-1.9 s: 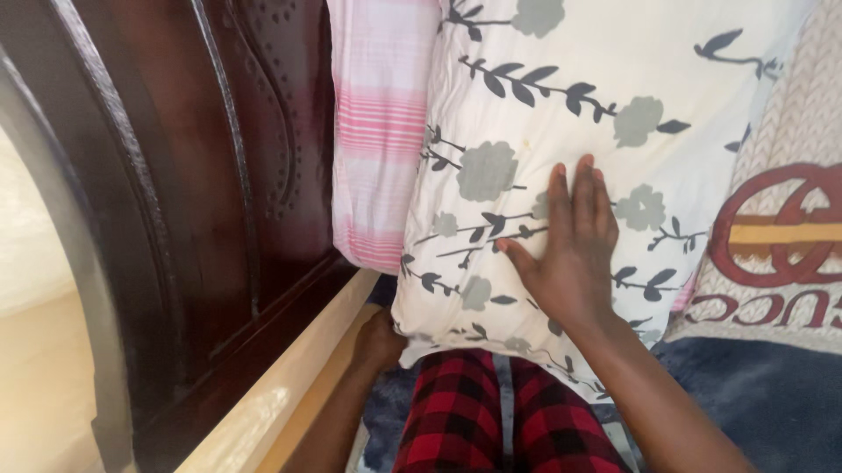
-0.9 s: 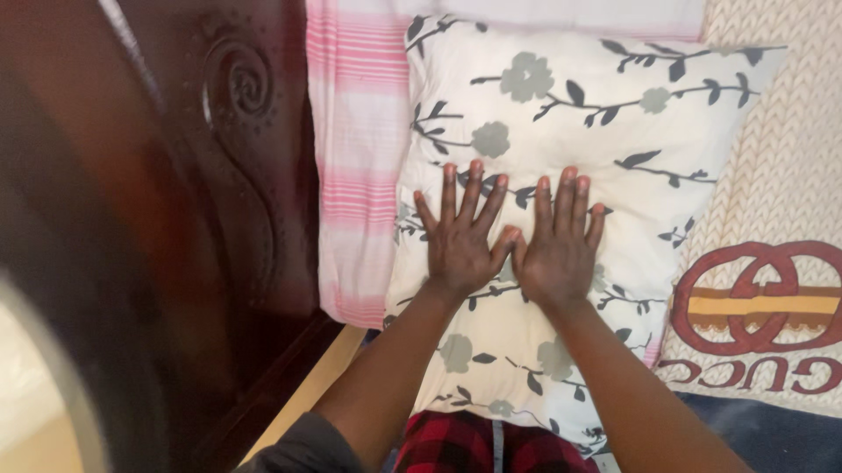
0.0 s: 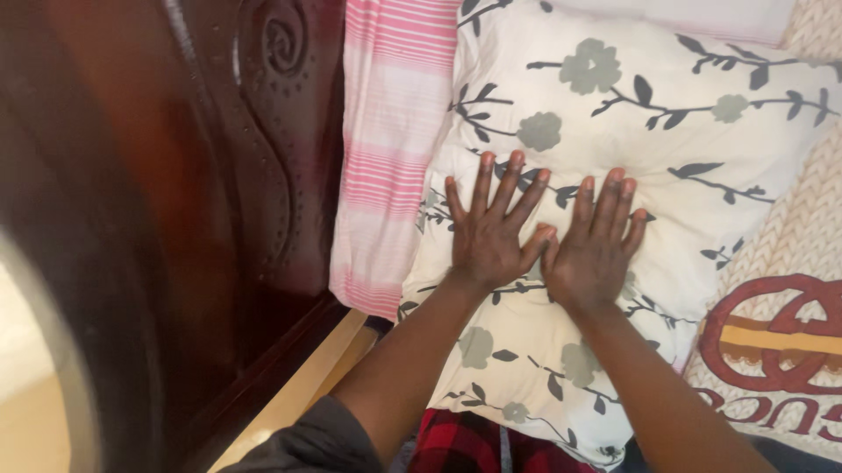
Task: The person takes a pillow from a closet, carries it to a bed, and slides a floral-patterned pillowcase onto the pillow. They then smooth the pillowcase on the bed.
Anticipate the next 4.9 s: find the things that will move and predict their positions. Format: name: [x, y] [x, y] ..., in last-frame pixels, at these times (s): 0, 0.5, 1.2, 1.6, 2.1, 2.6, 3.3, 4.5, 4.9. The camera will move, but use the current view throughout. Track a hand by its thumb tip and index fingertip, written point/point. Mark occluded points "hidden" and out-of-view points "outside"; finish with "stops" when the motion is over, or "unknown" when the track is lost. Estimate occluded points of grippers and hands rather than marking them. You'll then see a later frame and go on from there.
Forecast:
left hand: [551, 226]/[543, 170] [644, 147]/[630, 59] [633, 99]/[631, 29] [632, 99]/[635, 28] [633, 94]/[635, 24] [629, 110]/[623, 41] [552, 256]/[553, 200] [539, 300]/[514, 235] [536, 347]/[503, 281]
right hand: [550, 229]/[592, 179] [644, 150]/[708, 90] [645, 102]/[701, 48] [638, 107]/[688, 57] [639, 102]/[692, 46] [639, 121]/[697, 65] [580, 249]/[628, 207] [571, 318]/[635, 273] [548, 327]/[606, 290]

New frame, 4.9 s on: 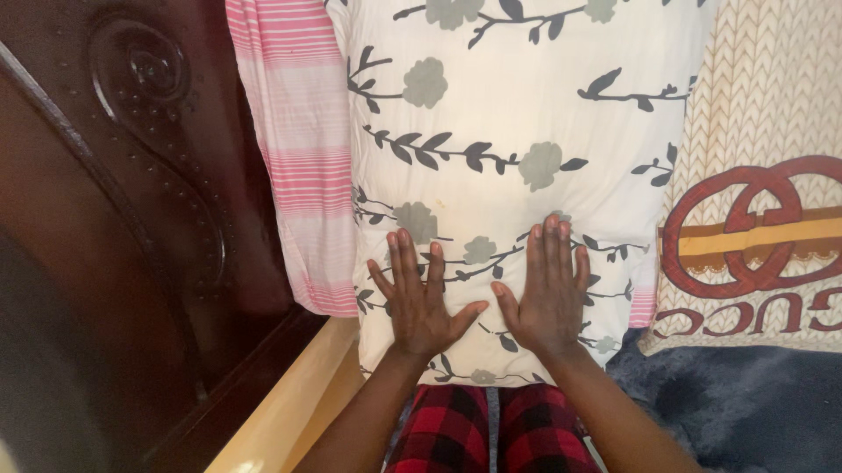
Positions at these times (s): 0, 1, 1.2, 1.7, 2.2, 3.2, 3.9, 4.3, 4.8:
white floral-patterned pillow: [507, 177] [518, 176] [514, 181] [520, 203] [512, 223] outside outside outside outside
left hand: [488, 304]/[431, 244] [413, 199]/[338, 180] [410, 215]/[369, 177] [426, 275]/[396, 206] [403, 287]/[393, 225] outside outside outside outside
right hand: [496, 281]/[542, 229] [610, 225]/[661, 190] [605, 223]/[628, 193] [608, 259]/[617, 226] [598, 266]/[618, 218] outside outside outside outside

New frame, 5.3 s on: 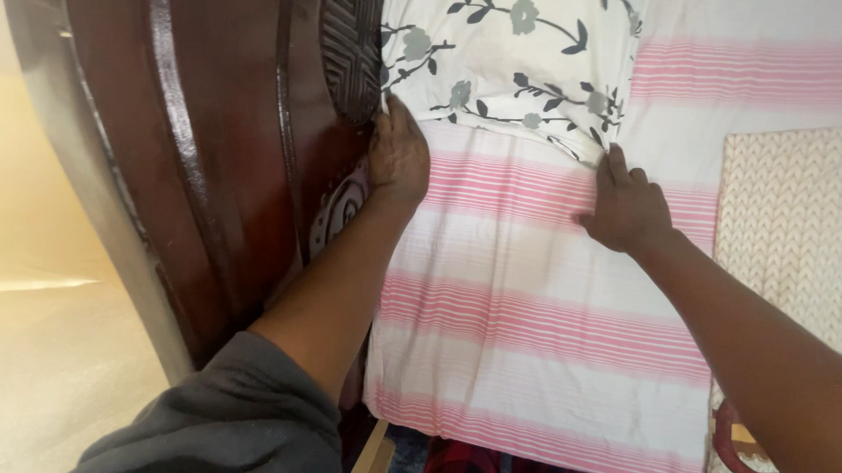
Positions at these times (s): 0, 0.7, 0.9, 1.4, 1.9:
left hand: [401, 137]/[391, 99] [407, 142]/[412, 101] [412, 152]/[411, 137] [468, 341]/[471, 297] [445, 380]/[451, 333]
right hand: [579, 221]/[611, 156] [588, 204]/[623, 147] [588, 219]/[617, 182] [509, 385]/[513, 330] [558, 402]/[573, 349]

